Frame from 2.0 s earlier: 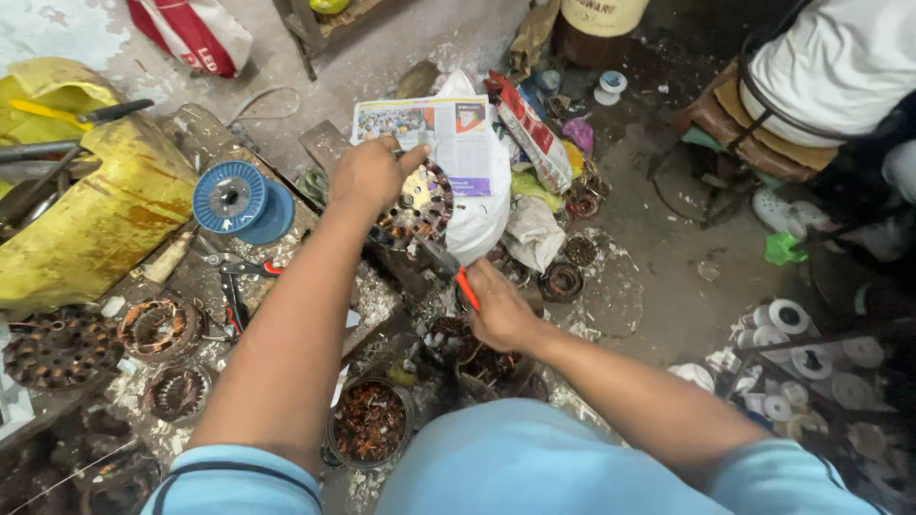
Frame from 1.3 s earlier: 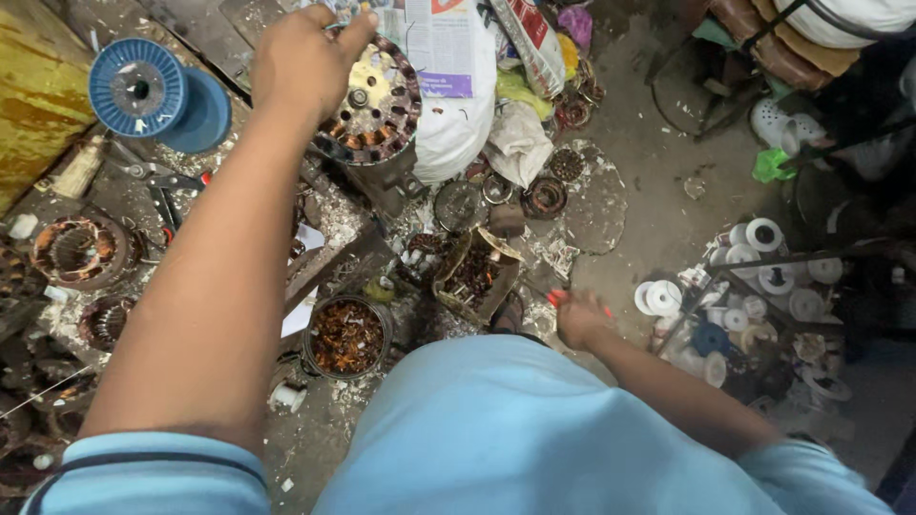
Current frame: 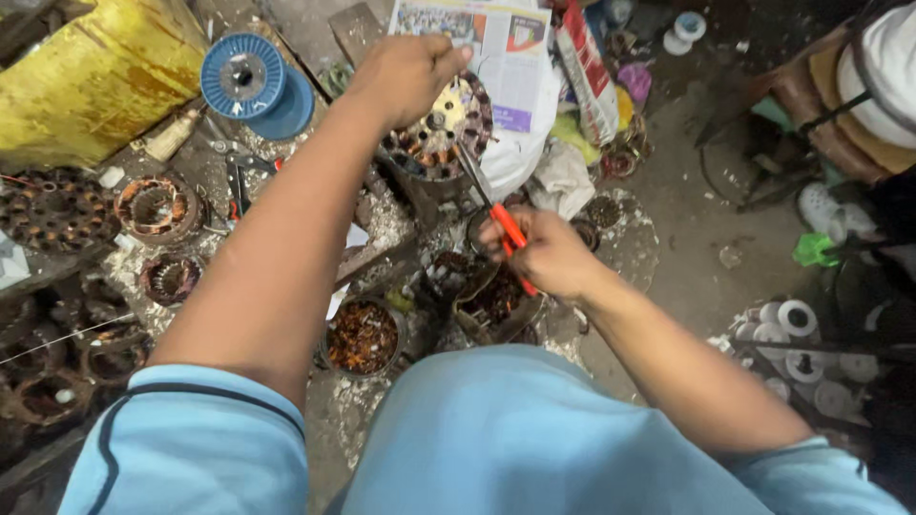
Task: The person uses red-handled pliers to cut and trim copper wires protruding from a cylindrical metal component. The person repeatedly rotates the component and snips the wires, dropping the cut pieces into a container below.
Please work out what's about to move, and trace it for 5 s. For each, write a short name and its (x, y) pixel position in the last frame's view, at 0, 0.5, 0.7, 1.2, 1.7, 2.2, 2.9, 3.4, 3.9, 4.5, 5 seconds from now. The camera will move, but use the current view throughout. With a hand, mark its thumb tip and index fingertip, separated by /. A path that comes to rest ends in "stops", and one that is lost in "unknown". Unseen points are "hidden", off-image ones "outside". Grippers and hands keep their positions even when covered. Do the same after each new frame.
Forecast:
red-handled long-nose pliers: (495, 210) (503, 238) (494, 228) (492, 233) (500, 237) (477, 210) (493, 204) (509, 211) (518, 191) (499, 201) (571, 297)
round metal motor stator with copper windings: (438, 123) (431, 129) (436, 127) (435, 132) (434, 132) (431, 126) (433, 129) (447, 140) (450, 124) (440, 125) (445, 134)
left hand: (463, 64)/(439, 79) (458, 61)/(437, 77) (475, 86)/(437, 75) (476, 95)/(442, 77) (474, 95)/(447, 75) (471, 88)/(436, 75) (457, 77)/(419, 84) (492, 95)/(461, 82) (495, 84)/(458, 76) (489, 83)/(447, 83) (494, 88)/(450, 87)
right hand: (513, 274)/(485, 247) (549, 295)/(495, 246) (546, 278)/(489, 245) (548, 278)/(505, 251) (565, 287)/(500, 254) (512, 260)/(495, 241) (506, 233)/(499, 218) (517, 249)/(511, 228) (531, 221)/(529, 189) (506, 229)/(504, 208) (574, 318)/(576, 306)

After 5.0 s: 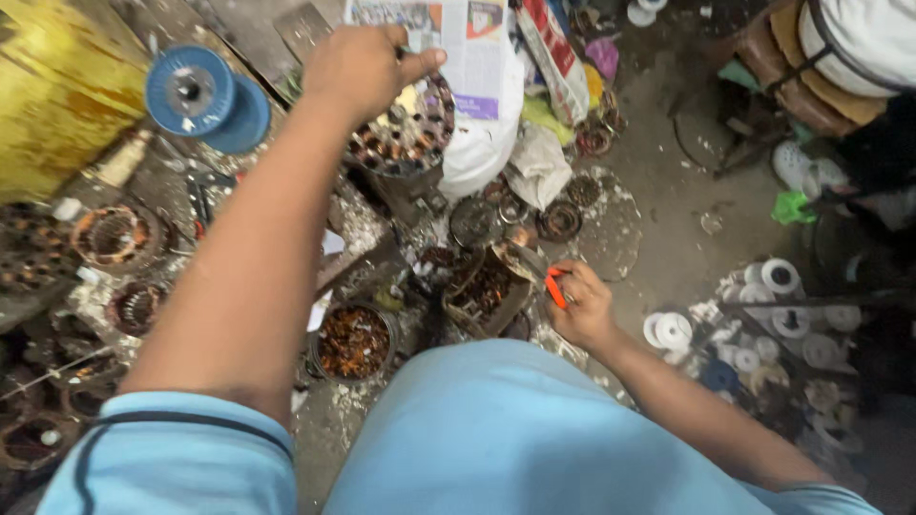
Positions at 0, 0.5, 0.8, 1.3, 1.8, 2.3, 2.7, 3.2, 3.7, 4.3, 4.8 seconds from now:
red-handled long-nose pliers: (548, 276) (568, 310) (490, 232) (480, 205) (462, 215) (471, 216) (470, 227) (450, 213) (479, 183) (454, 212) (547, 292)
right hand: (553, 297)/(554, 285) (571, 330)/(564, 324) (513, 293)/(485, 255) (507, 266)/(478, 238) (489, 239)/(466, 234) (539, 274)/(469, 231) (540, 270)/(475, 233) (464, 273)/(438, 243) (494, 203)/(484, 171) (464, 254)/(462, 217) (553, 311)/(551, 298)

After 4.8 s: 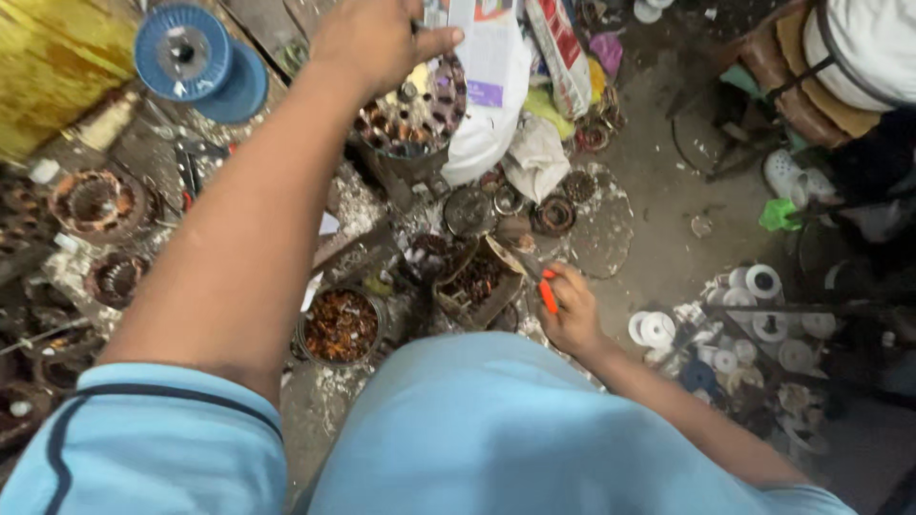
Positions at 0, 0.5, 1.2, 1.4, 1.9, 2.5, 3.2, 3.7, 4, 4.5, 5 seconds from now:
red-handled long-nose pliers: (541, 280) (549, 299) (462, 188) (466, 178) (469, 211) (445, 183) (470, 150) (564, 267) (559, 314) (493, 210) (479, 184)
round metal motor stator with copper windings: (408, 97) (405, 93) (399, 88) (402, 81) (395, 89) (397, 88) (401, 74) (409, 70) (409, 73) (403, 78) (403, 87)
left hand: (458, 45)/(415, 36) (443, 23)/outside (427, 17)/(384, 30) (427, 10)/(383, 26) (419, 8)/(377, 23) (416, 4)/(380, 29) outside/(383, 16) outside/(379, 12) outside/(364, 24) (411, 3)/(382, 28) (412, 9)/(383, 28)
right hand: (546, 300)/(545, 286) (560, 331)/(550, 316) (491, 238)/(463, 211) (482, 241)/(455, 214) (529, 269)/(471, 231) (467, 246)/(459, 210) (499, 192)/(497, 169) (566, 300)/(567, 272) (566, 332)/(564, 322) (531, 269)/(494, 225) (505, 228)/(475, 194)

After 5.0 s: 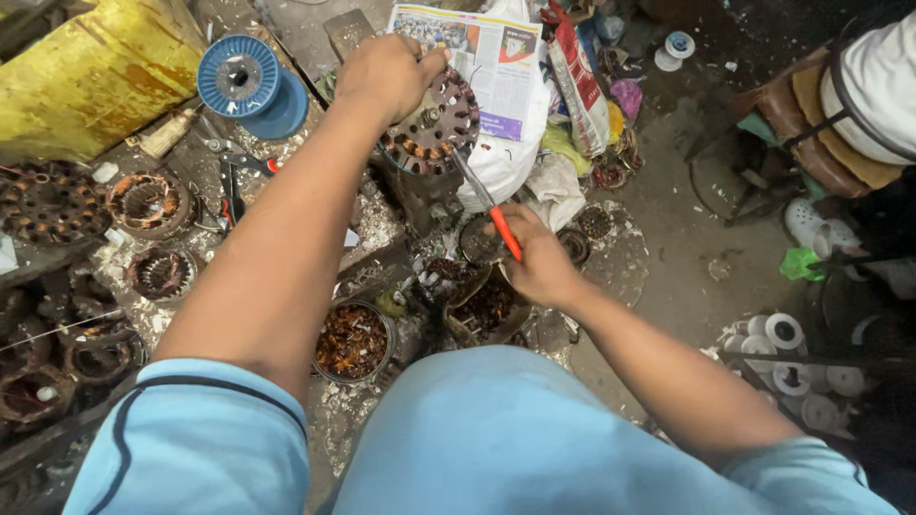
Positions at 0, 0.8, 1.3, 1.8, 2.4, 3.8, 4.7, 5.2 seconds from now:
red-handled long-nose pliers: (494, 212) (497, 206) (482, 211) (490, 225) (468, 202) (579, 365) (461, 230) (465, 218)
right hand: (517, 255)/(490, 221) (503, 243)/(486, 229) (502, 258)/(481, 238) (525, 285)/(481, 241) (504, 259)/(491, 231) (571, 379)/(572, 376) (481, 283)/(454, 243) (470, 275)/(454, 240)

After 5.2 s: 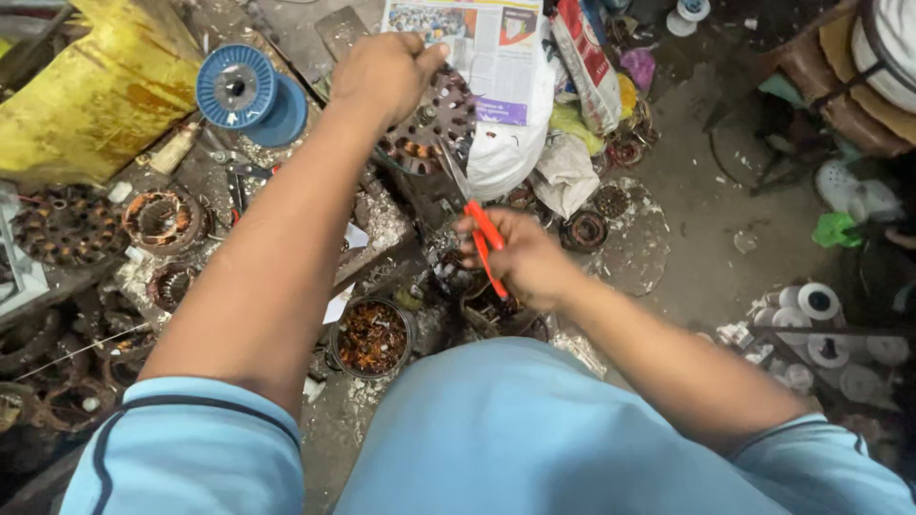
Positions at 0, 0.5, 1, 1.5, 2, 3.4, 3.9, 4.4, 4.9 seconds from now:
red-handled long-nose pliers: (472, 209) (460, 208) (462, 196) (474, 195) (493, 176) (562, 318) (566, 310) (498, 227) (484, 219)
left hand: (439, 47)/(420, 59) (440, 40)/(419, 62) (425, 29)/(406, 57) (418, 34)/(404, 53) (417, 30)/(401, 52) (397, 56)/(381, 66) (393, 59)/(381, 71) (452, 43)/(419, 37) (449, 45)/(422, 45)
right hand: (481, 266)/(462, 231) (461, 267)/(460, 211) (475, 262)/(465, 235) (484, 261)/(462, 217) (518, 197)/(512, 153) (578, 336)/(579, 332) (569, 325)/(574, 321) (532, 293)/(512, 275) (501, 281)/(492, 262)

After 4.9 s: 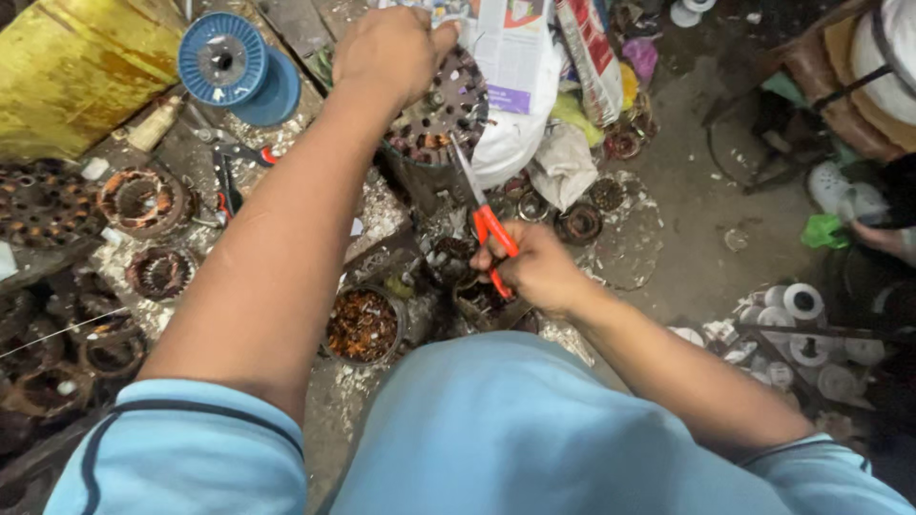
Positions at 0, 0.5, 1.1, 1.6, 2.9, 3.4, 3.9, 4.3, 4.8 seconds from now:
red-handled long-nose pliers: (482, 210) (474, 208) (476, 203) (466, 200) (474, 197) (552, 268) (566, 314) (484, 227) (471, 207)
left hand: (452, 23)/(422, 21) (446, 24)/(419, 35) (458, 29)/(411, 45) (459, 34)/(411, 38) (461, 21)/(415, 36) (454, 34)/(409, 41) unknown
right hand: (498, 276)/(490, 255) (500, 246)/(488, 243) (531, 261)/(513, 232) (472, 272)/(461, 242) (477, 217)/(485, 189) (552, 290)/(559, 276) (577, 339)/(566, 325) (514, 300)/(470, 255) (479, 272)/(465, 244)

